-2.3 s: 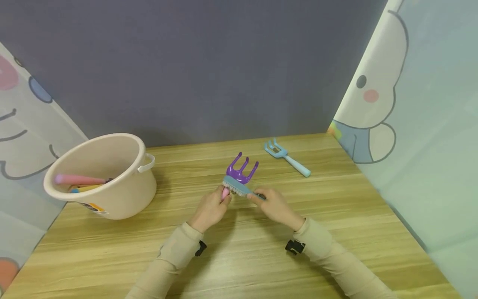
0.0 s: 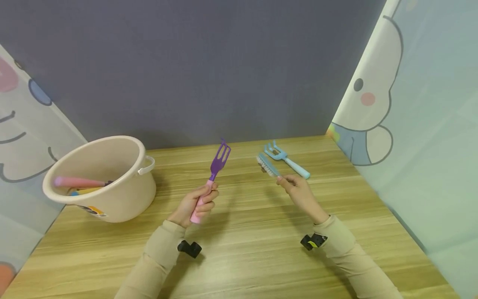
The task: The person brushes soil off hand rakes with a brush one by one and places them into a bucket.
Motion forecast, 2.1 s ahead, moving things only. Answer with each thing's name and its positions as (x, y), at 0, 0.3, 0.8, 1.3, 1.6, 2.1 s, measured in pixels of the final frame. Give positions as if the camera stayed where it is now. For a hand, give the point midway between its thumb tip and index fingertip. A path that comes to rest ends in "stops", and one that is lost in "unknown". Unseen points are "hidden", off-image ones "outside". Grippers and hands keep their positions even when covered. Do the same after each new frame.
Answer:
purple hand rake with pink handle: (211, 181) (206, 184) (206, 184) (212, 182) (213, 184) (200, 183)
left hand: (210, 189) (201, 195) (200, 194) (213, 191) (214, 195) (200, 194)

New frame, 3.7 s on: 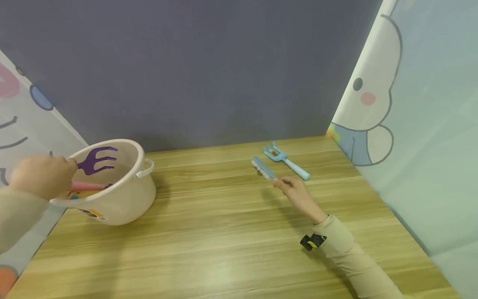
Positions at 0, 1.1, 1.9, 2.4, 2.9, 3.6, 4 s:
purple hand rake with pink handle: hidden (108, 181) hidden hidden (93, 189) stops
blue cleaning brush: hidden (274, 177) (273, 179) (274, 179) (279, 178) (306, 176) (322, 175)

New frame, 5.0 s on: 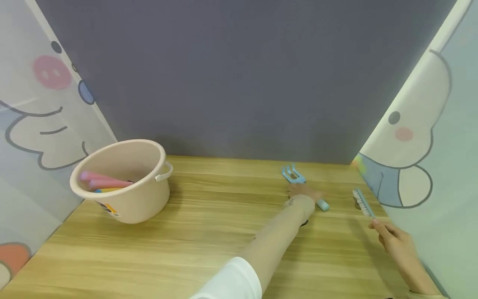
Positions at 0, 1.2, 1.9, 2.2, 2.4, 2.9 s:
blue cleaning brush: (370, 213) (367, 214) (360, 212) (359, 213) (359, 213) (354, 211)
light blue hand rake: (303, 187) (297, 184) (294, 184) stops
left hand: (314, 196) (305, 198) (298, 198) (295, 197) stops
right hand: (375, 227) (374, 227) (365, 226) (364, 225) (363, 225) (359, 224)

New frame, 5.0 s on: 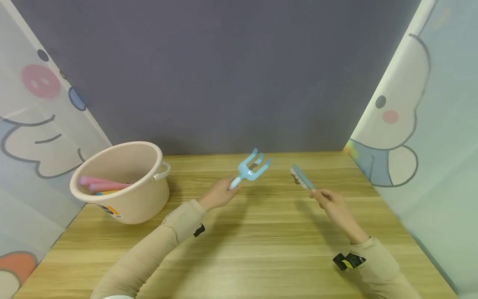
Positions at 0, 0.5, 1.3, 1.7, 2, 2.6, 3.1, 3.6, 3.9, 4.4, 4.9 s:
blue cleaning brush: (309, 185) (299, 181) (277, 181) (269, 184) (268, 184) (261, 190) (253, 196) (258, 191) (266, 186) (262, 189) (256, 193)
light blue hand rake: (238, 180) (232, 189) (237, 197) stops
left hand: (237, 192) (230, 202) (234, 211) (235, 212) (236, 212) (234, 213) stops
right hand: (315, 195) (304, 192) (282, 193) (275, 194) (274, 195) (269, 205) (260, 210) (264, 204) (271, 197) (269, 203) (263, 207)

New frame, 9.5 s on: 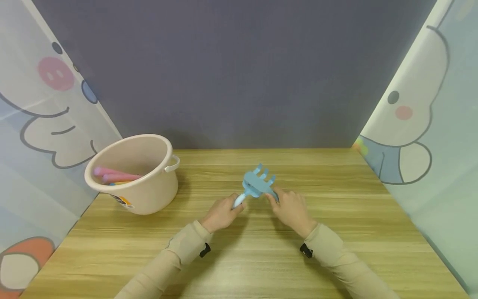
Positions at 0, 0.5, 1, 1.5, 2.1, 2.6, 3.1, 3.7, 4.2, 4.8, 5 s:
blue cleaning brush: (263, 187) (268, 184) (282, 179) (294, 177) (295, 178) (296, 179) (288, 175) (264, 172) (266, 169) (271, 173) (269, 174)
light blue hand rake: (243, 195) (241, 196) (237, 191) (232, 183) (225, 176) (223, 175) (231, 176) (243, 180) (249, 184) (244, 179) (246, 179)
left hand: (241, 210) (239, 210) (235, 206) (232, 195) (221, 185) (216, 184) (226, 182) (237, 187) (243, 190) (238, 185) (240, 185)
right hand: (271, 200) (275, 201) (286, 190) (298, 186) (298, 189) (299, 190) (291, 186) (270, 184) (270, 179) (277, 184) (274, 185)

